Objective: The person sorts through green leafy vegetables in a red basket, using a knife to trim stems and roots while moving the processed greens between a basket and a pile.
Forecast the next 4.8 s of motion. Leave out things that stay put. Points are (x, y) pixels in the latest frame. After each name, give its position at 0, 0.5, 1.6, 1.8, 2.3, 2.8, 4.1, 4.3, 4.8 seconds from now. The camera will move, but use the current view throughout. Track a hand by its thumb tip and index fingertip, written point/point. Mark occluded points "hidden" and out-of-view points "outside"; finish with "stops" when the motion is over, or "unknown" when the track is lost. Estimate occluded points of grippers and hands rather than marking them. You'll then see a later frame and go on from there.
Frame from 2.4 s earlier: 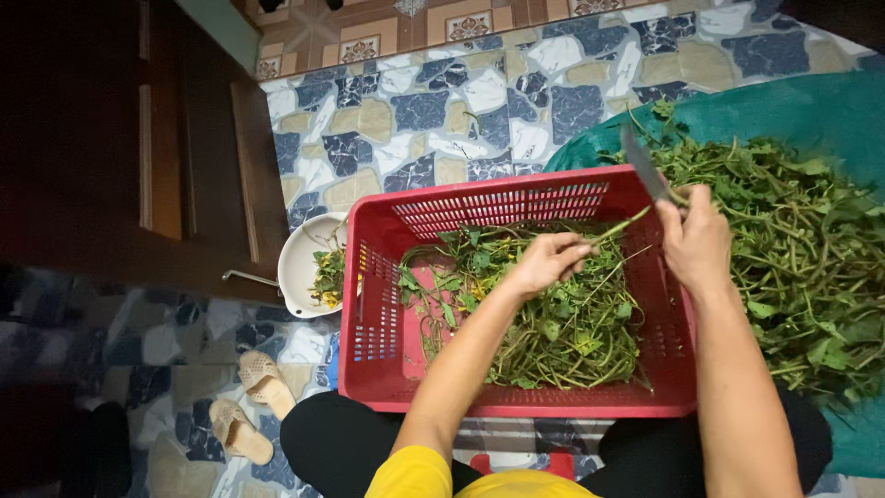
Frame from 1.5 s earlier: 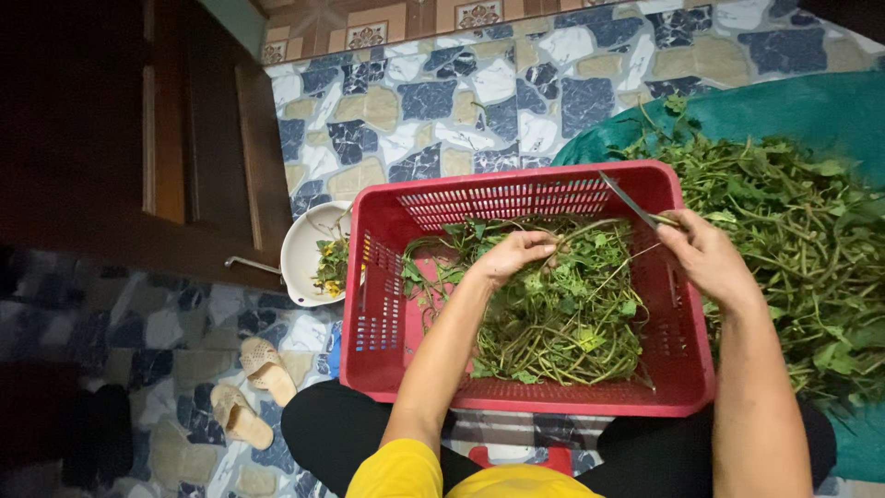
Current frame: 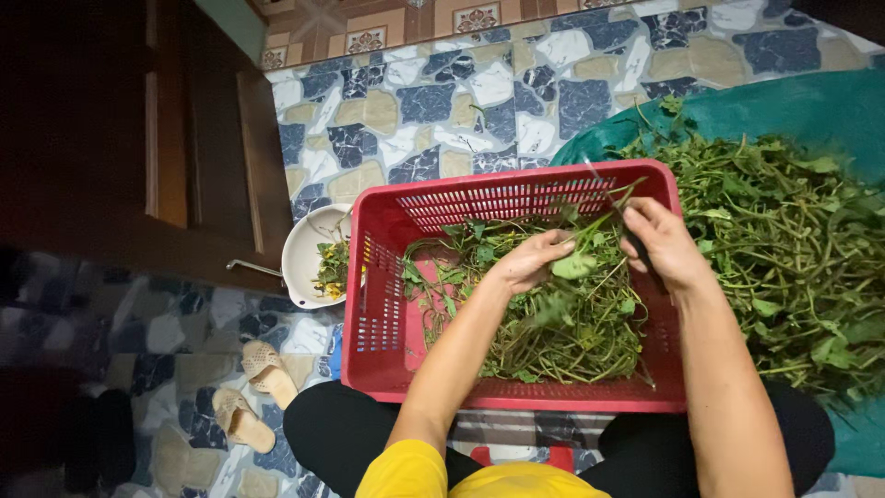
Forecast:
black-handled kitchen knife: (624, 225) (619, 208) (589, 237) (643, 205) (687, 217) (641, 240) (611, 264) (622, 259) (640, 236)
leafy green vine stem: (588, 235) (585, 238) (601, 227) (652, 220) hidden hidden hidden hidden hidden
tangled bunch of leafy vines: hidden hidden hidden hidden (560, 263) (589, 250) (576, 241) (578, 252) hidden
left hand: (571, 246)/(579, 244) (576, 248)/(574, 241) (580, 216)/(586, 208) (563, 227)/(561, 214) (572, 292)/(544, 269) (581, 249)/(580, 231) (569, 229)/(575, 230) (580, 240)/(579, 245) (603, 259)/(603, 238)
right hand: (626, 212)/(614, 209) (626, 221)/(632, 199) (597, 244)/(589, 224) (656, 226)/(649, 223) (686, 231)/(724, 216) (645, 251)/(647, 224) (620, 256)/(600, 254) (629, 254)/(611, 242) (648, 232)/(632, 236)

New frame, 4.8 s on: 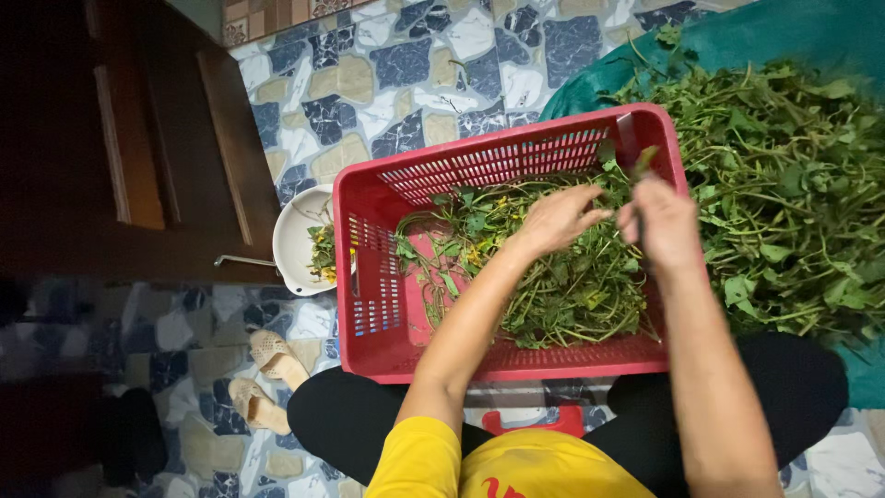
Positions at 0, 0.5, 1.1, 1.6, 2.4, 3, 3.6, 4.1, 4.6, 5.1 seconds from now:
black-handled kitchen knife: (636, 187) (679, 191) (594, 221) (581, 201) (654, 197) (595, 194) (652, 196) (584, 222) (620, 188) (765, 109)
curved brownish stem with roots: hidden (579, 219) (595, 185) (580, 189) (555, 137) (569, 169) (591, 194) (567, 186) (574, 190) (593, 183)
left hand: (600, 214)/(599, 192) (546, 211)/(544, 213) (571, 195)/(582, 186) (568, 196)/(552, 165) (498, 172)/(506, 165) (533, 182)/(540, 176) (544, 190)/(541, 192) (544, 201)/(549, 197) (551, 198)/(564, 200) (575, 197)/(586, 198)
right hand: (644, 182)/(627, 187) (681, 194)/(689, 171) (601, 234)/(623, 185) (588, 219)/(593, 188) (660, 190)/(647, 181) (602, 207)/(633, 148) (658, 183)/(638, 194) (594, 231)/(599, 180) (631, 199)/(623, 186) (766, 128)/(843, 96)

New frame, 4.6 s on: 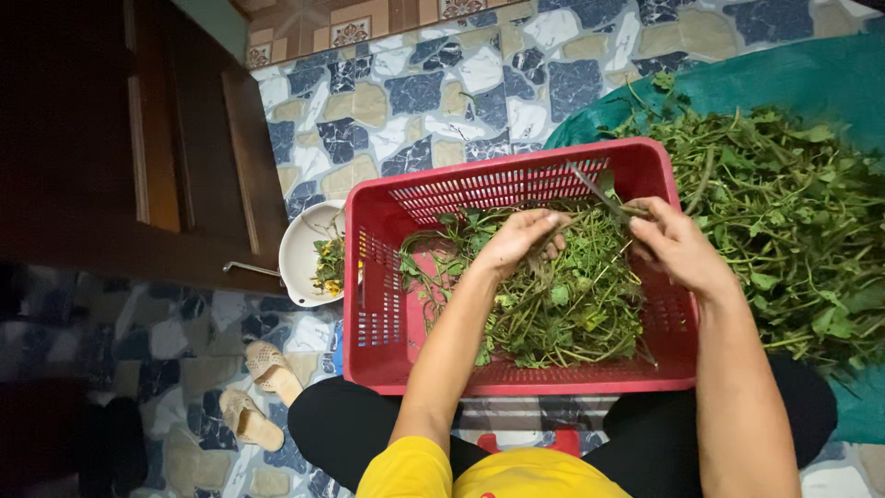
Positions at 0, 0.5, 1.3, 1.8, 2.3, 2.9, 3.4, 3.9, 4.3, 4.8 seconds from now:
black-handled kitchen knife: (621, 214) (754, 147) (609, 211) (591, 231) (610, 235) (615, 230) (594, 231) (621, 228) (612, 233) (617, 235)
curved brownish stem with roots: (578, 216) (596, 210) (595, 227) (591, 218) (568, 215) (581, 203) (597, 234) (610, 221) (597, 222) (592, 217)
left hand: (556, 222)/(568, 225) (579, 222)/(588, 224) (581, 235)/(589, 232) (561, 230)/(566, 227) (553, 216)/(571, 213) (568, 227)/(568, 224) (576, 246)/(578, 244) (593, 233)/(596, 218) (585, 230)/(588, 215) (584, 226)/(578, 217)
right hand: (632, 225)/(624, 213) (756, 164)/(824, 138) (617, 222)/(618, 201) (602, 241)/(603, 202) (614, 234)/(602, 223) (623, 235)/(626, 202) (603, 247)/(599, 213) (643, 226)/(609, 229) (633, 232)/(602, 232) (639, 225)/(607, 237)

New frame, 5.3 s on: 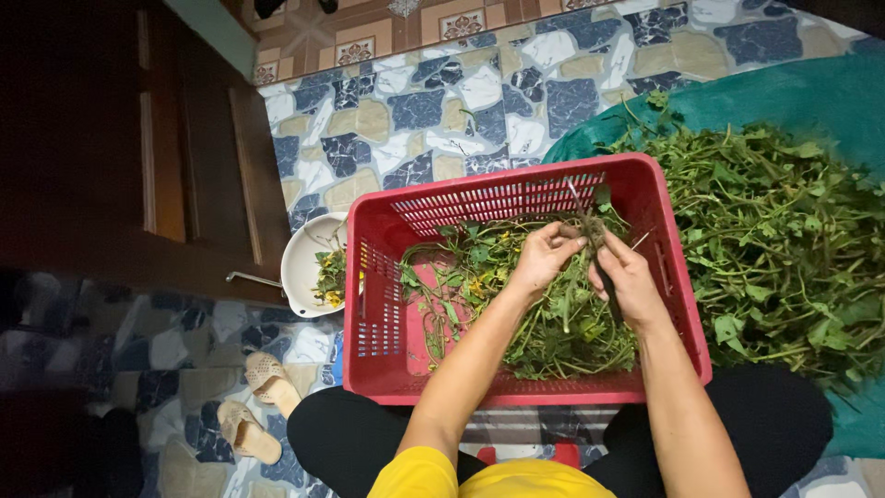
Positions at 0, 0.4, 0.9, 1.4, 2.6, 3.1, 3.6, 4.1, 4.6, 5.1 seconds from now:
black-handled kitchen knife: (595, 249) (585, 233) (601, 243) (571, 237) (602, 256) (589, 232) (763, 177) (609, 229) (601, 241) (623, 237)
curved brownish stem with roots: (585, 231) (577, 249) hidden hidden hidden hidden hidden hidden hidden hidden
thin green vine stem: hidden hidden hidden hidden (566, 236) (575, 237) (580, 218) (598, 235) (592, 239) (609, 226)
left hand: (582, 241)/(580, 235) (580, 238)/(577, 234) (553, 231)/(547, 228) (566, 243)/(564, 237) (560, 243)/(560, 236) (564, 250)/(568, 242) (565, 234)/(579, 240) (569, 240)/(582, 245) (582, 246)/(591, 252) (611, 239)/(608, 216)
right hand: (599, 249)/(590, 222) (590, 250)/(599, 219) (603, 249)/(603, 242) (578, 248)/(576, 219) (603, 242)/(590, 254) (597, 247)/(590, 224) (766, 184)/(826, 172) (615, 236)/(616, 226) (610, 251)/(599, 241) (635, 252)/(622, 222)

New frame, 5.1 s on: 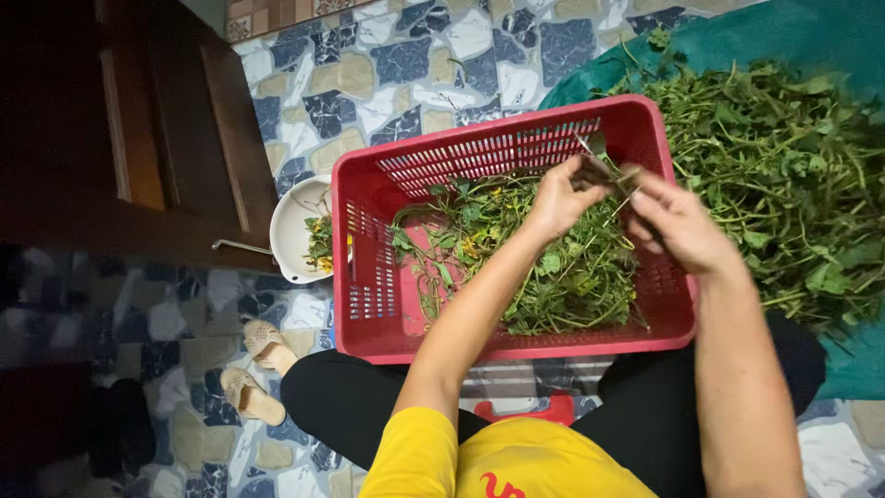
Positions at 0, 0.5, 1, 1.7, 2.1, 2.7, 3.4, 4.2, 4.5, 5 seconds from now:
black-handled kitchen knife: (622, 187) (757, 167) (647, 184) (599, 199) (574, 204) (599, 171) (641, 167) (642, 161) (633, 165) (632, 163)
pale green vine stem: hidden (529, 235) (561, 152) (599, 167) (565, 212) (591, 182) hidden hidden hidden hidden
long branching green vine: hidden hidden hidden hidden hidden hidden (550, 221) (593, 144) (605, 169) (601, 173)
left hand: (610, 191)/(607, 167) (539, 254)/(529, 240) (544, 172)/(544, 163) (553, 211)/(561, 208) (558, 204)/(567, 204) (601, 191)/(595, 164) (546, 229)/(544, 227) (565, 162)/(573, 149) (572, 190)/(578, 174) (574, 197)/(565, 180)
right hand: (635, 201)/(621, 171) (765, 158)/(779, 142) (652, 193)/(650, 156) (604, 206)/(610, 194) (578, 211)/(589, 187) (607, 183)/(595, 178) (644, 172)/(643, 153) (644, 179)/(645, 145) (636, 181)/(644, 146) (642, 178)/(634, 155)

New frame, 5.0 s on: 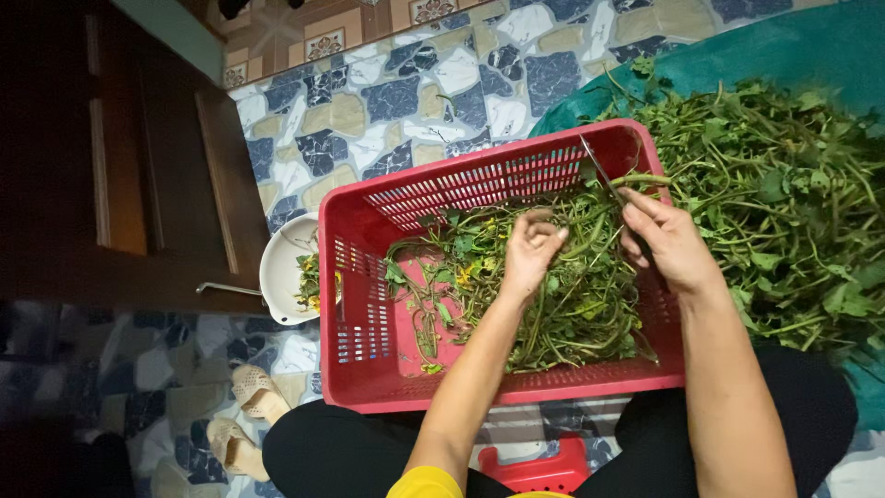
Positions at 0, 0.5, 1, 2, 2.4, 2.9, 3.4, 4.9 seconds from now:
black-handled kitchen knife: (617, 198) (624, 199) (624, 211) (654, 169) (842, 105) (829, 96) (660, 183) (585, 211)
long branching green vine: (588, 208) (560, 178) (593, 174) (605, 166) (576, 171) (627, 203) (607, 165) (566, 188)
left hand: (563, 232)/(553, 215) (529, 178)/(534, 171) (594, 182)/(608, 177) (581, 184)/(594, 189) (556, 187)/(572, 189) (613, 218)/(614, 223) (594, 182)/(606, 186) (533, 215)/(546, 205)
right hand: (628, 212)/(618, 189) (630, 212)/(625, 196) (630, 209)/(614, 178) (647, 189)/(655, 153) outside/(834, 110) (870, 100)/(805, 112) (670, 178)/(655, 145) (588, 235)/(591, 191)

